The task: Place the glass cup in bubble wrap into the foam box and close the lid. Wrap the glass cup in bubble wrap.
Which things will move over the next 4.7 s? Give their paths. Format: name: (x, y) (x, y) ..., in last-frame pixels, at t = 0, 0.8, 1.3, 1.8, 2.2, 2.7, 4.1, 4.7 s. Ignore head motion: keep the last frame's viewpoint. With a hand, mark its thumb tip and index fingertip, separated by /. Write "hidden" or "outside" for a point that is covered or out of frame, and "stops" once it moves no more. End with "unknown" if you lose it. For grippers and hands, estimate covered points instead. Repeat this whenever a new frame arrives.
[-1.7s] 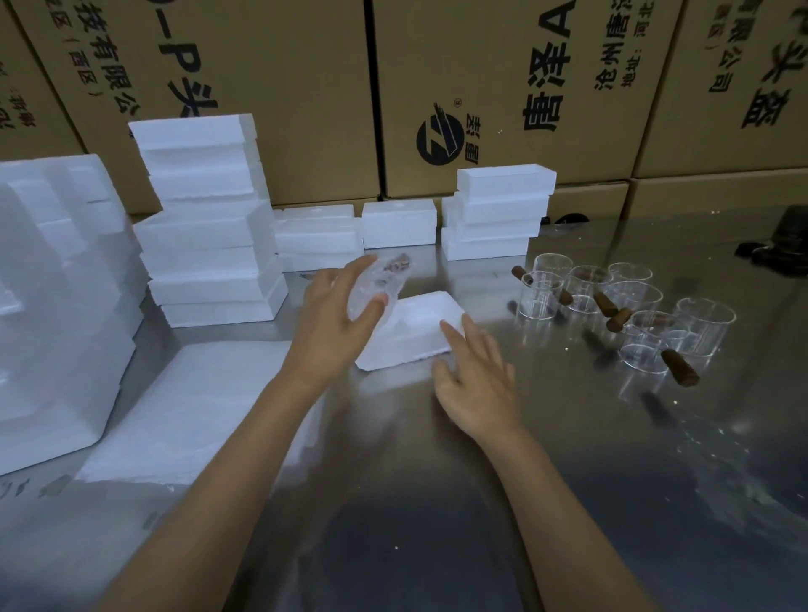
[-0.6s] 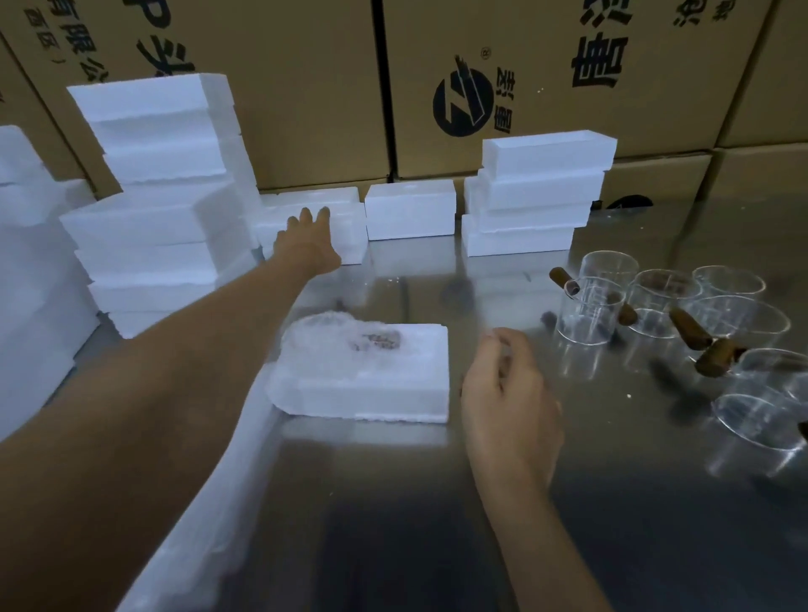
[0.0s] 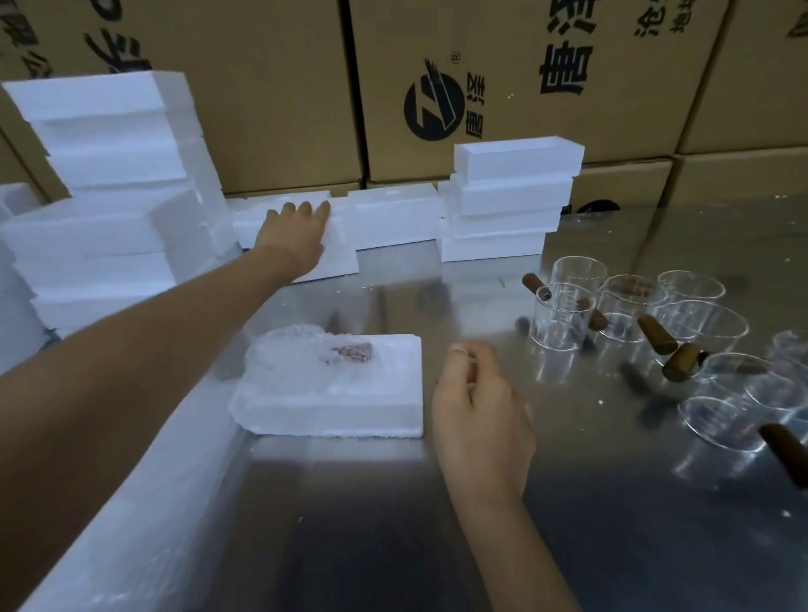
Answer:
white foam box base: (336, 397) (336, 397) (336, 397) (331, 390) (310, 344) (270, 333) (250, 332) (250, 332)
white foam box lid: (297, 230) (314, 348) (323, 352) (322, 336) (302, 299) (261, 289) (246, 291) (246, 291)
white foam box base: (519, 158) (519, 158) (519, 158) (519, 158) (519, 158) (519, 158) (490, 217) (391, 439)
left hand: (317, 243)/(319, 202) (375, 373)/(405, 285) (366, 388)/(399, 314) (355, 386)/(352, 285) (323, 347)/(320, 259) (338, 304)/(313, 220) (417, 256)/(410, 248) (334, 434)/(345, 381)
right hand: (467, 353)/(448, 362) (470, 358)/(460, 337) (428, 368)/(415, 362) (402, 387)/(404, 367) (406, 392)/(403, 368) (469, 357)/(459, 349) (506, 342)/(491, 349) (548, 345)/(575, 311)

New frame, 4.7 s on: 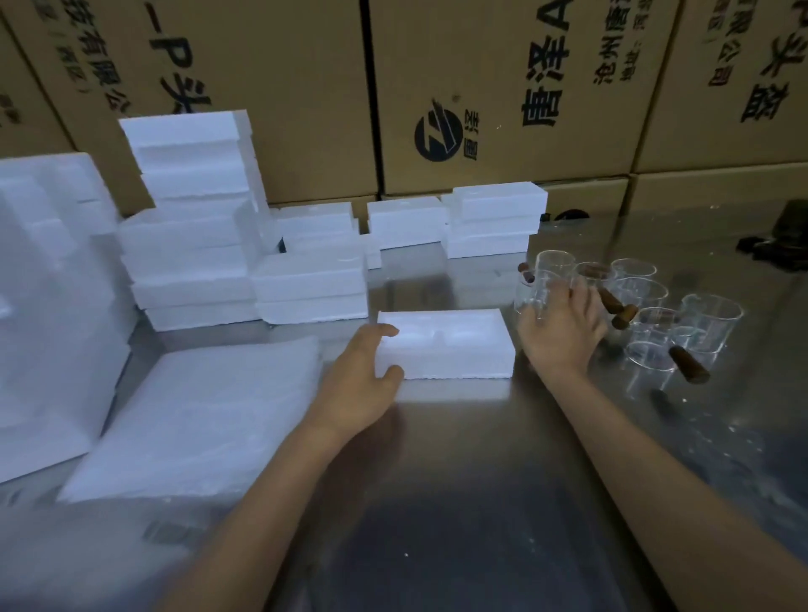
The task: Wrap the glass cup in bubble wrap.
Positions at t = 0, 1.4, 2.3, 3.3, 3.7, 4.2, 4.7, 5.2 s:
white foam box base: (444, 344) (394, 353) stops
glass cup with wooden handle: (535, 293) (501, 260) (427, 270) (424, 274) (417, 277) (473, 264) (468, 280) (456, 283)
bubble wrap sheet: (202, 416) (271, 362) (323, 391) (336, 372) (338, 386) (305, 309) (336, 357) (337, 347)
left hand: (393, 364)/(397, 330) (289, 323)/(300, 331) (376, 355)/(374, 359) (363, 337)/(363, 325) (372, 338)/(371, 329) (297, 281)/(293, 259) (222, 338)/(233, 311) (376, 345)/(384, 355)
right hand: (534, 308)/(552, 285) (523, 287)/(522, 296) (426, 327)/(408, 327) (427, 325)/(411, 336) (426, 328)/(409, 342) (467, 312)/(451, 323) (463, 316)/(450, 334) (455, 319)/(443, 336)

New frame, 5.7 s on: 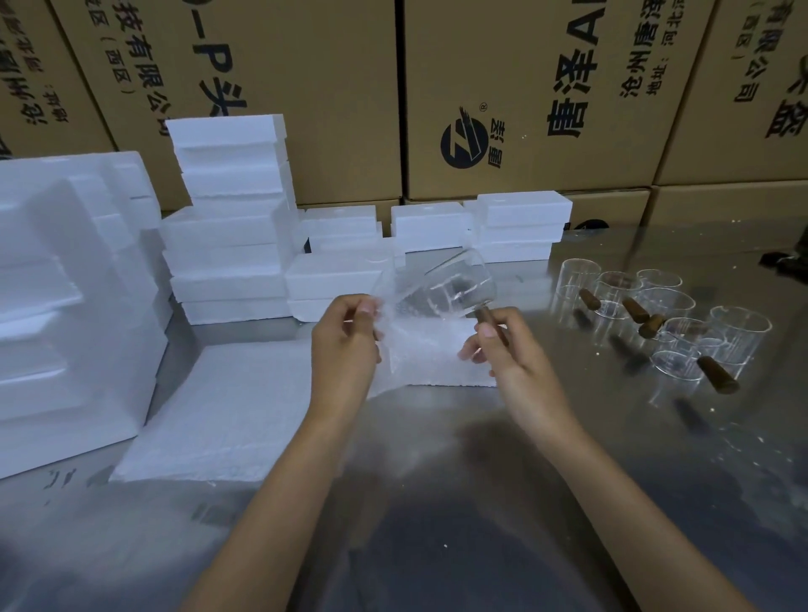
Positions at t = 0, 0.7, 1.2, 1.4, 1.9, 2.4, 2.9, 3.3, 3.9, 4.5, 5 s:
glass cup with wooden handle: (460, 284) (427, 331) (420, 329) (430, 343) (414, 347) (373, 333) (437, 361) (447, 388) (430, 400) (425, 403) (442, 389)
bubble wrap sheet: (410, 322) (434, 326) (451, 346) (470, 347) (456, 356) (415, 293) (470, 336) (462, 363) (434, 387) (429, 395) (453, 383)
left hand: (361, 304)/(380, 305) (444, 331)/(468, 331) (399, 292)/(413, 298) (433, 329)/(434, 297) (429, 314)/(424, 297) (377, 291)/(391, 285) (449, 386)/(440, 327) (456, 419)/(454, 347) (439, 377)/(434, 361) (436, 354)/(442, 372) (462, 411)/(432, 395)
right hand: (482, 328)/(475, 334) (477, 343)/(457, 352) (463, 347)/(444, 340) (470, 344)/(439, 338) (447, 355)/(432, 345) (435, 387)/(419, 388) (507, 309)/(501, 321) (482, 326)/(470, 323) (461, 383)/(479, 413) (464, 377)/(460, 402) (517, 344)/(490, 340)

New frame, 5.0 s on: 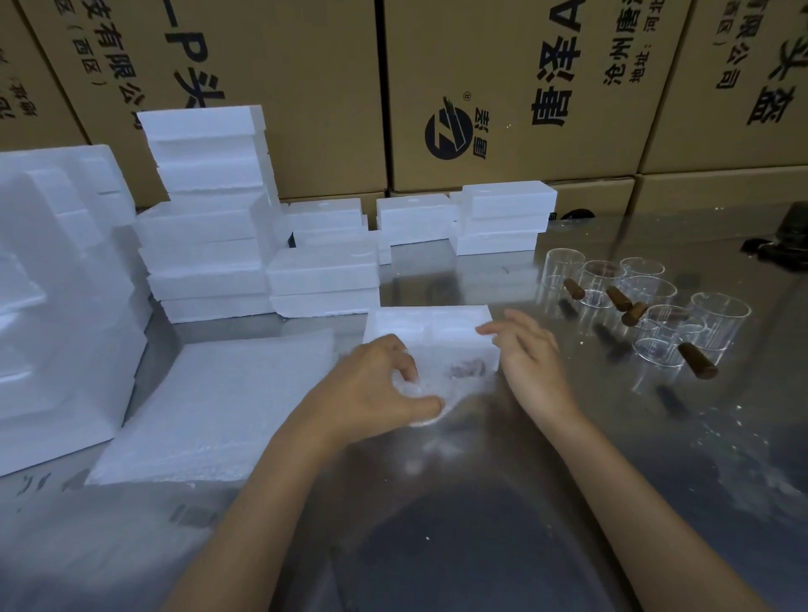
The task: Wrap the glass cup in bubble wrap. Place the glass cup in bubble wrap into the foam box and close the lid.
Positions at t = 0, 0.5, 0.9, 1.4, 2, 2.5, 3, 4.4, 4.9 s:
white foam box base: (429, 331) (435, 368) (438, 372) (448, 362) (468, 355) (468, 355) (468, 355) (472, 364) (464, 353)
white foam box lid: (508, 199) (508, 199) (508, 199) (508, 199) (520, 196) (509, 195) (473, 244) (470, 316) (459, 307)
glass cup with wooden handle: (427, 382) (397, 336) (395, 345) (413, 335) (437, 334) (437, 334) (437, 334) hidden hidden
bubble wrap sheet: (438, 376) (407, 330) (402, 341) (421, 332) (440, 332) (440, 332) (440, 332) hidden hidden
left hand: (444, 403)/(414, 388) (410, 348)/(404, 303) (405, 352)/(409, 316) (426, 346)/(445, 308) (490, 222)/(481, 180) (472, 212)/(472, 180) (437, 278)/(436, 222) (445, 355)/(434, 303) (439, 345)/(429, 296)
right hand: (500, 335)/(473, 331) (464, 363)/(472, 372) (464, 361)/(475, 370) (498, 342)/(483, 320) (529, 316)/(536, 301) (530, 315)/(529, 310) (549, 306)/(534, 303) (508, 314)/(505, 313) (502, 306)/(501, 297)

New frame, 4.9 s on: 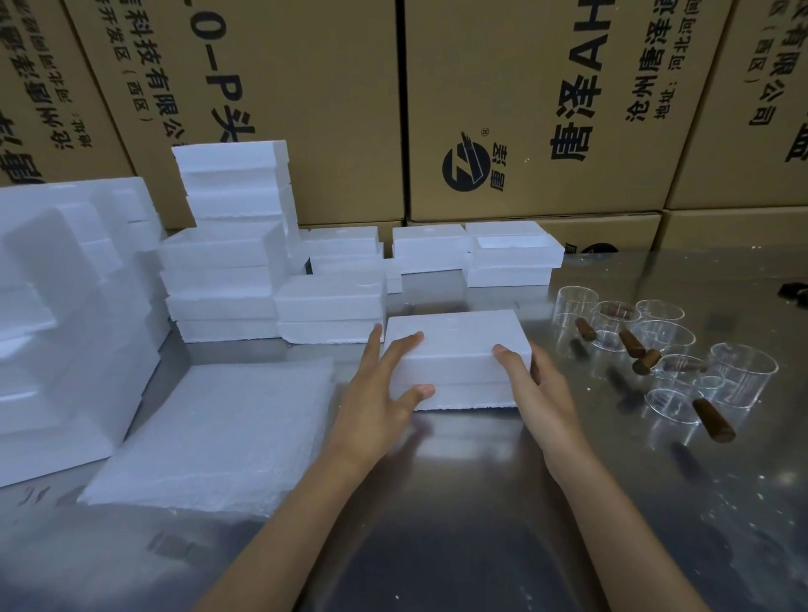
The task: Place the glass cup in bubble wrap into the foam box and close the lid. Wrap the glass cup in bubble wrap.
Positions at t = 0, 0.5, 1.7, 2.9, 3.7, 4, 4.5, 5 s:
white foam box base: (460, 394) (467, 350) (456, 318) stops
white foam box lid: (457, 346) (466, 312) (449, 285) stops
white foam box base: (514, 245) (514, 245) (514, 245) (494, 299) (433, 401) stops
glass cup with wooden handle: (678, 389) (678, 389) (678, 389) (678, 389) (681, 388) (664, 385) (517, 335) (373, 364)
bubble wrap sheet: (221, 435) (221, 435) (221, 435) (221, 435) (221, 435) (212, 434) (298, 395) (337, 354)
left hand: (433, 384)/(425, 334) (439, 342)/(435, 304) (451, 260)/(441, 256) (439, 319)/(431, 302) (327, 388)/(330, 354) (301, 406)/(292, 386) (311, 363)/(317, 365) (307, 332)/(330, 332)
right hand: (500, 348)/(501, 338) (516, 350)/(532, 345) (520, 349)/(515, 367) (523, 349)/(513, 362) (701, 406)/(720, 403) (675, 405)/(674, 428) (533, 373)/(527, 372) (401, 378)/(400, 393)

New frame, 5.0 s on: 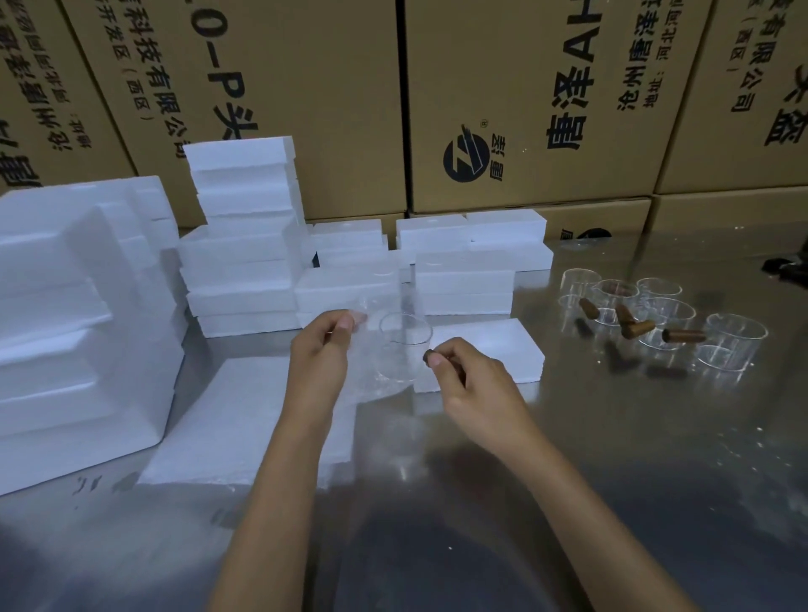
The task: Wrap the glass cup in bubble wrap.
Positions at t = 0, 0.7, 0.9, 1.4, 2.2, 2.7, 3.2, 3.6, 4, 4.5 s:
glass cup with wooden handle: (403, 346) (412, 356) (418, 354) (416, 362) (398, 333) (430, 356) (451, 396) (451, 405) stops
bubble wrap sheet: (379, 334) (407, 340) (433, 338) (461, 356) (441, 303) (474, 329) (469, 363) (454, 377) (457, 391) (449, 398)
left hand: (342, 318)/(365, 317) (435, 343)/(459, 340) (418, 326)/(439, 309) (415, 315)/(406, 315) (398, 322)/(395, 314) (451, 373)/(449, 343) (451, 387)/(443, 366) (452, 389)/(446, 370) (437, 378)/(436, 393) (438, 367)/(442, 392)
right hand: (434, 356)/(433, 370) (449, 359)/(451, 386) (464, 366)/(451, 380) (459, 353)/(443, 369) (534, 298)/(503, 311) (485, 333)/(476, 331) (467, 367)/(477, 369) (465, 370)/(454, 378) (486, 356)/(467, 346) (467, 370)/(444, 390)

